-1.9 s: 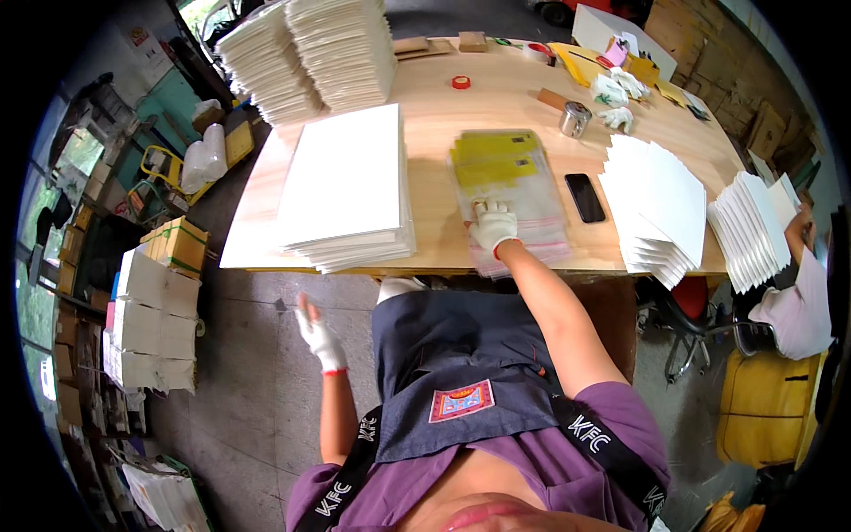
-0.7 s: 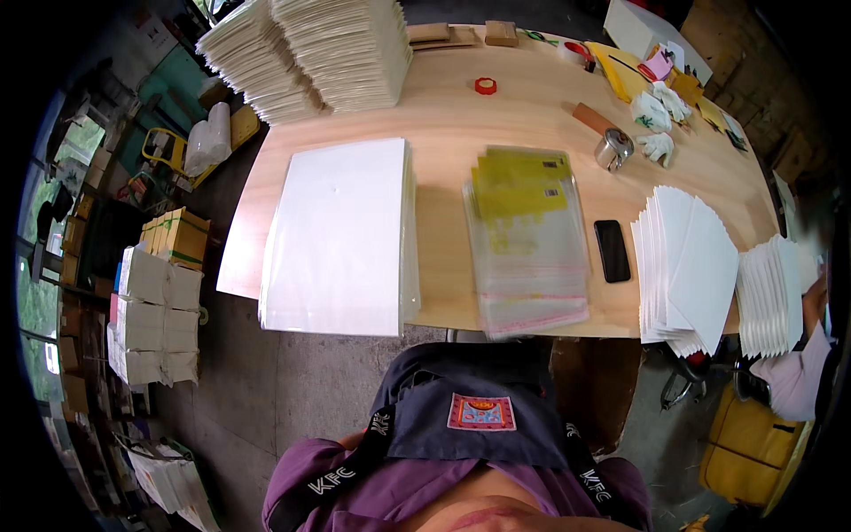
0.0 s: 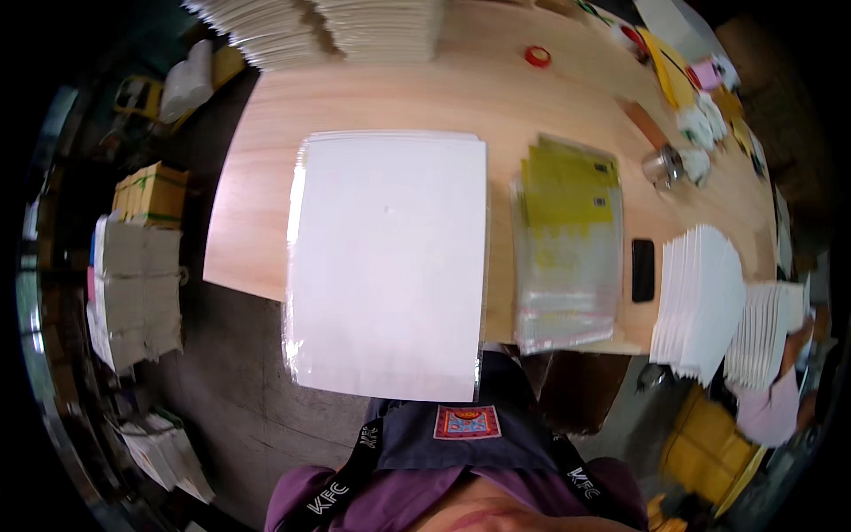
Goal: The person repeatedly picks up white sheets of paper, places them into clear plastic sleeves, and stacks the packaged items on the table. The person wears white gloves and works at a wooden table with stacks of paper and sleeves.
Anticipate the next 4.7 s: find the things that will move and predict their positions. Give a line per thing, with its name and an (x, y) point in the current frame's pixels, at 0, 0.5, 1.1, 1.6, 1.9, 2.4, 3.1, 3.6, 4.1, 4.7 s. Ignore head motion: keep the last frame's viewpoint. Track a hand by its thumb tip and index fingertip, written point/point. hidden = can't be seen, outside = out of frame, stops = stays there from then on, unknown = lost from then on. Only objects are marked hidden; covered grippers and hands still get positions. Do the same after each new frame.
white paper sheet: (718, 306) (718, 306) (718, 306) (718, 306) (712, 308) (704, 330) (698, 331) (586, 362) (583, 331) (576, 343)
clear plastic sleeve with yellow header: (566, 253) (566, 253) (566, 253) (566, 253) (566, 253) (561, 251) (561, 247) (556, 245) (565, 254) (548, 276)
left hand: (379, 425)/(384, 425) (345, 417)/(347, 419) (415, 342)/(415, 341) (532, 371)/(530, 366) (508, 377)/(509, 372) (540, 306)/(553, 282) (519, 298)/(530, 280) (519, 296)/(526, 286) (527, 288)/(549, 278) (533, 316)/(533, 290)
right hand: (561, 418)/(559, 419) (540, 474)/(537, 475) (529, 470)/(524, 471) (676, 378)/(684, 370) (681, 324)/(692, 318) (666, 385)/(670, 389) (707, 387)/(705, 372) (632, 388)/(623, 376) (617, 382)/(615, 374) (604, 394)/(601, 389)

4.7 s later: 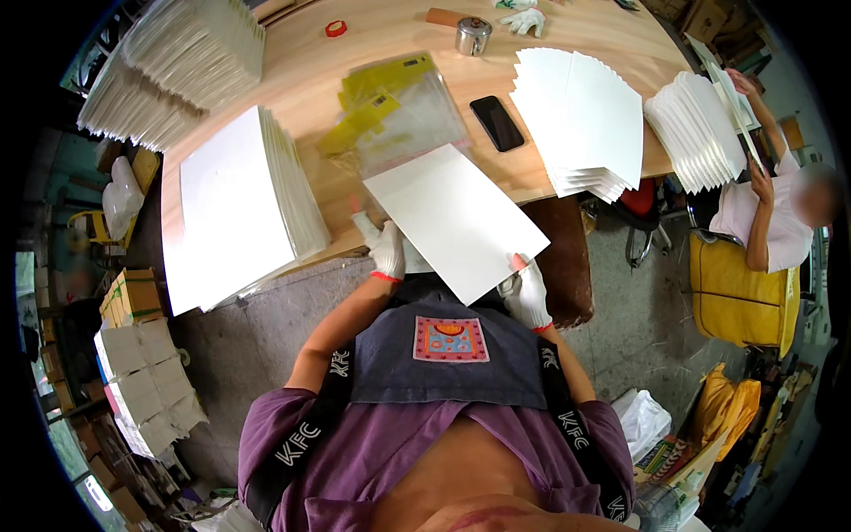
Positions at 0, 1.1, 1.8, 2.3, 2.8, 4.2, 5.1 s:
white paper sheet: (456, 217) (413, 168) (410, 177) (402, 185) (324, 188) (229, 202) (229, 202)
white paper sheet: (601, 117) (601, 117) (601, 117) (601, 117) (601, 117) (597, 129) (545, 118)
clear plastic sleeve with yellow header: (396, 173) (413, 170) (410, 180) (402, 186) (323, 189) (229, 202) (229, 202)
left hand: (395, 209)/(388, 190) (387, 251)/(395, 249) (375, 265)/(380, 251) (375, 251)/(372, 254) (277, 287)/(270, 272) (426, 222)/(425, 195) (402, 191)/(405, 170)
right hand: (516, 254)/(512, 251) (401, 252)/(403, 245) (522, 276)/(528, 265) (472, 219)/(476, 222) (405, 222)/(405, 234) (568, 139)/(577, 130) (641, 197)/(632, 218)

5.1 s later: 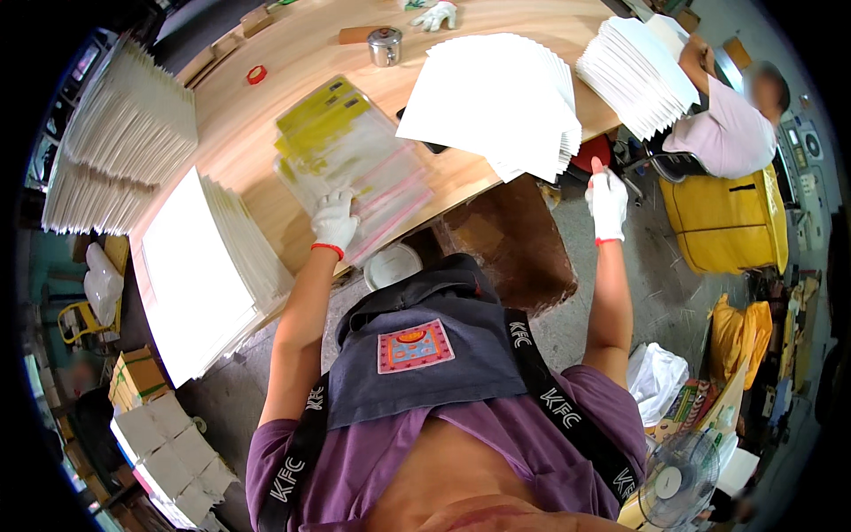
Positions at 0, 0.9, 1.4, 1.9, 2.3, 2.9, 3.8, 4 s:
white paper sheet: (472, 106) (465, 153) (436, 238) (444, 246) (443, 218) (421, 211) (419, 218) (415, 224)
clear plastic sleeve with yellow header: (348, 166) (350, 169) (347, 168) (346, 169) (345, 165) (337, 171) (341, 192) (347, 195)
left hand: (352, 218)/(349, 196) (345, 212)/(345, 193) (348, 212)/(346, 192) (352, 215)/(353, 197) (339, 212)/(341, 197) (325, 209)/(335, 189) (348, 231)/(333, 209) (370, 217)/(374, 201)
right hand: (588, 159)/(585, 183) (542, 192)/(530, 173) (500, 248)/(489, 237) (512, 242)/(496, 234) (508, 242)/(496, 236) (486, 236)/(475, 230) (478, 246)/(472, 247) (471, 258)/(465, 259)

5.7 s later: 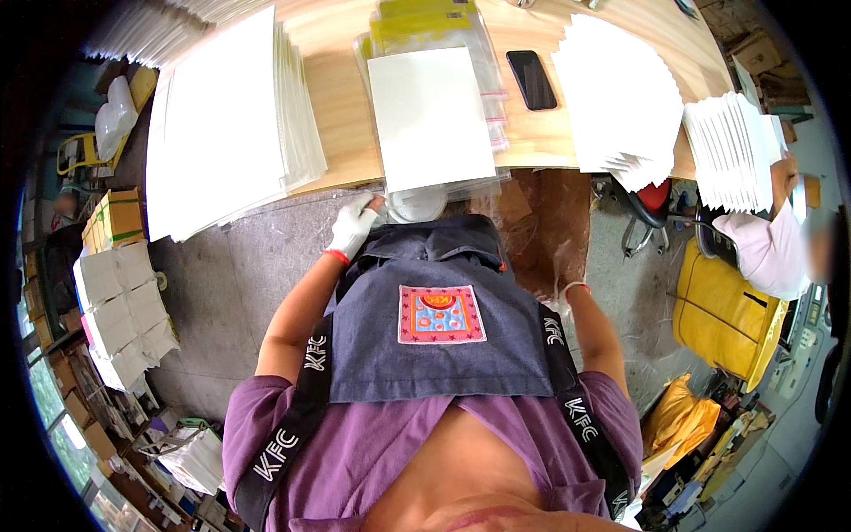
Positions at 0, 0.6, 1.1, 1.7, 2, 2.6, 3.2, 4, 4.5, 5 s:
white paper sheet: (429, 117) (408, 123) (342, 118) (206, 140) stops
white paper sheet: (622, 93) (622, 93) (622, 93) (622, 93) (611, 96) (602, 118) (488, 188) (472, 165) (453, 162) (414, 108)
clear plastic sleeve with yellow header: (429, 120) (408, 123) (342, 118) (206, 140) stops
clear plastic sleeve with yellow header: hidden hidden (438, 116) (438, 116) (438, 116) (417, 103) (399, 107) (405, 96) (410, 110) (414, 113)
left hand: (377, 205)/(379, 203) (371, 197)/(369, 189) (301, 223)/(287, 199) (187, 262)/(174, 258) (326, 239)/(325, 224) (407, 155)/(410, 126) (371, 150)/(377, 134) (374, 145)/(387, 124) (437, 169)/(443, 155) (395, 200)/(404, 197)
right hand: (551, 264)/(555, 261) (473, 178)/(479, 174) (434, 173)/(428, 184) (410, 126)/(404, 132) (580, 138)/(592, 124) (609, 197)/(595, 204) (568, 202)/(557, 189) (522, 208)/(520, 200) (500, 212)/(492, 208) (443, 195)/(428, 194)

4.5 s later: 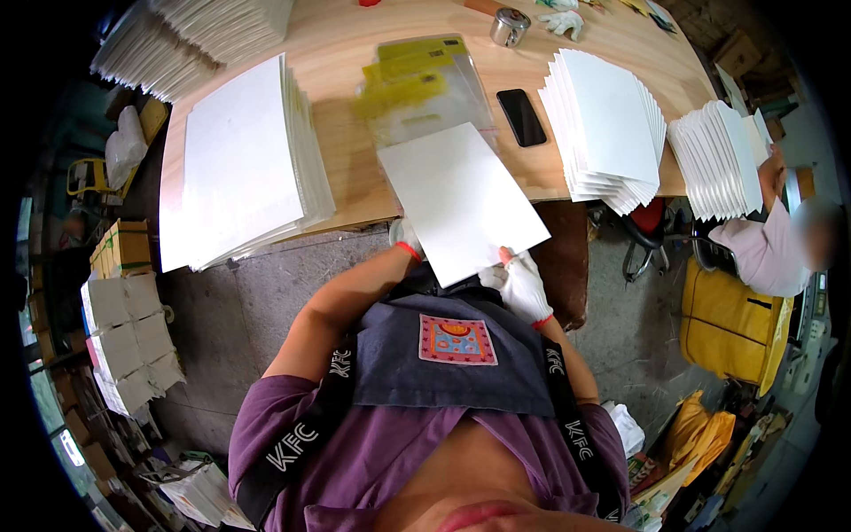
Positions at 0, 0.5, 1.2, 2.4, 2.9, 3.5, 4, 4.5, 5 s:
white paper sheet: (461, 199) (428, 149) (431, 156) (371, 149) (233, 158) stops
white paper sheet: (609, 117) (609, 117) (609, 117) (609, 117) (609, 117) (609, 128) (595, 154) (510, 214) (494, 205)
clear plastic sleeve with yellow header: (423, 149) (427, 153) (430, 157) (371, 149) (233, 158) stops
left hand: (449, 207)/(455, 195) (409, 236)/(417, 235) (390, 238)/(394, 240) (322, 240)/(315, 226) (186, 259)/(182, 244) (408, 214)/(414, 203) (425, 157)/(426, 141) (401, 167)/(406, 155) (407, 164)/(422, 151)
right hand: (505, 248)/(498, 245) (452, 232)/(439, 231) (585, 235)/(583, 239) (448, 207)/(446, 222) (331, 166)/(332, 186) (595, 173)/(601, 163) (614, 222)/(593, 232) (581, 237)/(573, 225) (545, 249)/(542, 245)

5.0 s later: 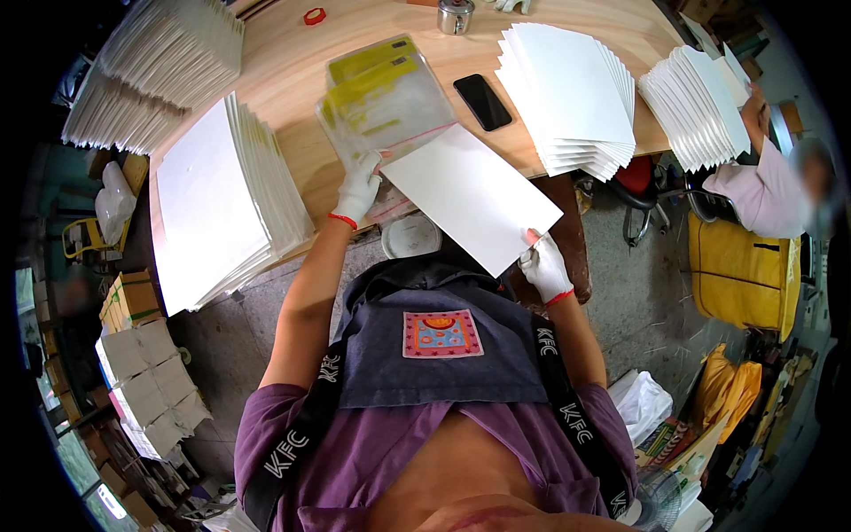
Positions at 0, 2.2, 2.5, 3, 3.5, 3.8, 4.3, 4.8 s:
white paper sheet: (469, 196) (390, 158) (390, 160) (389, 162) (387, 174) (351, 170) (210, 201) (210, 201)
clear plastic sleeve with yellow header: (386, 133) (389, 161) (389, 163) (389, 165) (386, 174) (350, 170) (210, 201) (210, 201)
left hand: (375, 172)/(387, 157) (370, 243)/(378, 239) (366, 242)/(372, 242) (365, 252)/(370, 238) (354, 241)/(349, 237) (316, 259)/(309, 242) (190, 299)/(181, 289) (369, 248)/(373, 237)
right hand: (530, 230)/(526, 226) (399, 239)/(396, 232) (462, 205)/(457, 208) (484, 243)/(486, 224) (465, 205)/(466, 212) (428, 209)/(425, 216) (287, 211)/(289, 222) (563, 150)/(568, 139)

